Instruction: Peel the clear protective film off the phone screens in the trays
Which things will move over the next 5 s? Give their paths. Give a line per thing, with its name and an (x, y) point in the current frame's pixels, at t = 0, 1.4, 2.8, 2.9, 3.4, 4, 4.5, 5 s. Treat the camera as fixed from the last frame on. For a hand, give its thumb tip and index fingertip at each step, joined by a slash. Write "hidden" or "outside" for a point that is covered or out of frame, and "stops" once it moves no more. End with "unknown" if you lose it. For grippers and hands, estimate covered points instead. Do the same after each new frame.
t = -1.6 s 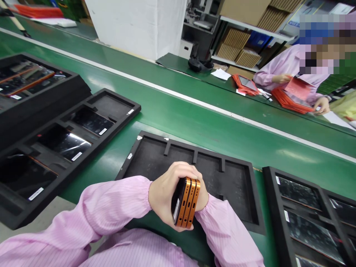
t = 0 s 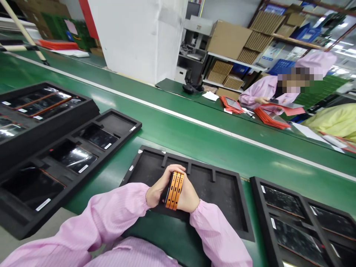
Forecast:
stack of orange-edged phones: (174, 191) (175, 182) (178, 185) (177, 184) (177, 187) stops
left hand: (158, 195)/(181, 174) (183, 191)/(178, 163) (181, 163)/(185, 156) (181, 163)/(186, 155) (176, 173)/(187, 156) (177, 173)/(187, 161) (183, 173)/(186, 162) (179, 180)/(187, 163)
right hand: (162, 201)/(172, 169) (178, 161)/(178, 156) (192, 162)/(184, 157) (190, 163)/(184, 156) (186, 172)/(187, 157) (185, 175)/(187, 159) (184, 176)/(185, 158) (183, 179)/(185, 159)

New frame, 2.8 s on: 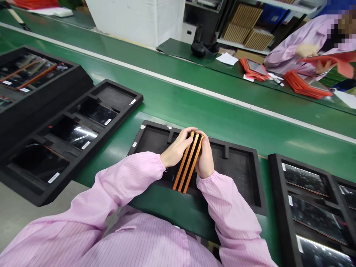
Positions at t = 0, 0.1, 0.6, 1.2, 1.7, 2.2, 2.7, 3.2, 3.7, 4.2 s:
left hand: (192, 138)/(197, 131) (191, 138)/(197, 129) (186, 149)/(199, 130) (187, 150)/(199, 136) (194, 150)/(198, 136) (189, 157)/(199, 137) (189, 160)/(202, 136) (184, 161)/(200, 137) (186, 165)/(196, 138) (192, 157)/(197, 132)
right hand: (205, 137)/(195, 132) (203, 138)/(195, 131) (198, 148)/(199, 132) (197, 152)/(200, 134) (195, 153)/(197, 132) (195, 156)/(197, 133) (191, 155)/(199, 135) (190, 159)/(198, 133) (192, 162)/(197, 133) (190, 166)/(198, 132)

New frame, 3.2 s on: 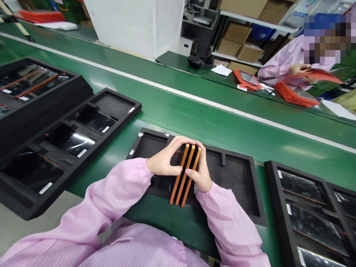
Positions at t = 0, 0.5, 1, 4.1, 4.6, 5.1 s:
stack of orange-edged phones: (185, 175) (183, 176) (182, 176) (187, 184) (183, 178) (190, 177)
left hand: (180, 170)/(196, 145) (183, 174)/(192, 146) (188, 165)/(193, 141) (188, 221)/(195, 162) (190, 196)/(191, 156) (190, 196)/(205, 205)

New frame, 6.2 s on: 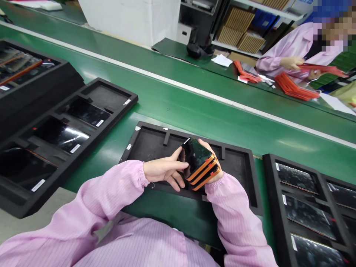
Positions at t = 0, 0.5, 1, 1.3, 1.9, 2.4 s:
stack of orange-edged phones: (200, 163) (199, 165) (196, 164) (188, 159) (186, 162) (186, 164)
left hand: (192, 165)/(183, 148) (190, 168)/(184, 148) (188, 172)/(183, 146) (192, 171)/(178, 142) (193, 178)/(181, 145) (185, 150)/(178, 144)
right hand: (197, 140)/(193, 153) (196, 141)/(188, 151) (196, 142)/(186, 148) (183, 152)/(203, 131) (180, 155)/(194, 134) (182, 157)/(193, 135)

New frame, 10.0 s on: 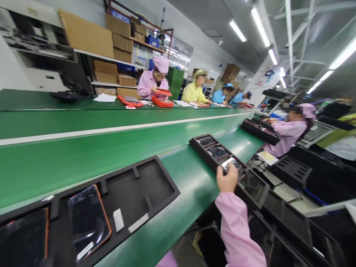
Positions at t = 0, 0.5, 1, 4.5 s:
black foam tray: (95, 217) (94, 226) (157, 215) hidden
right hand: (218, 170)/(228, 164) (154, 184)/(155, 183) (209, 193)/(215, 179) unknown

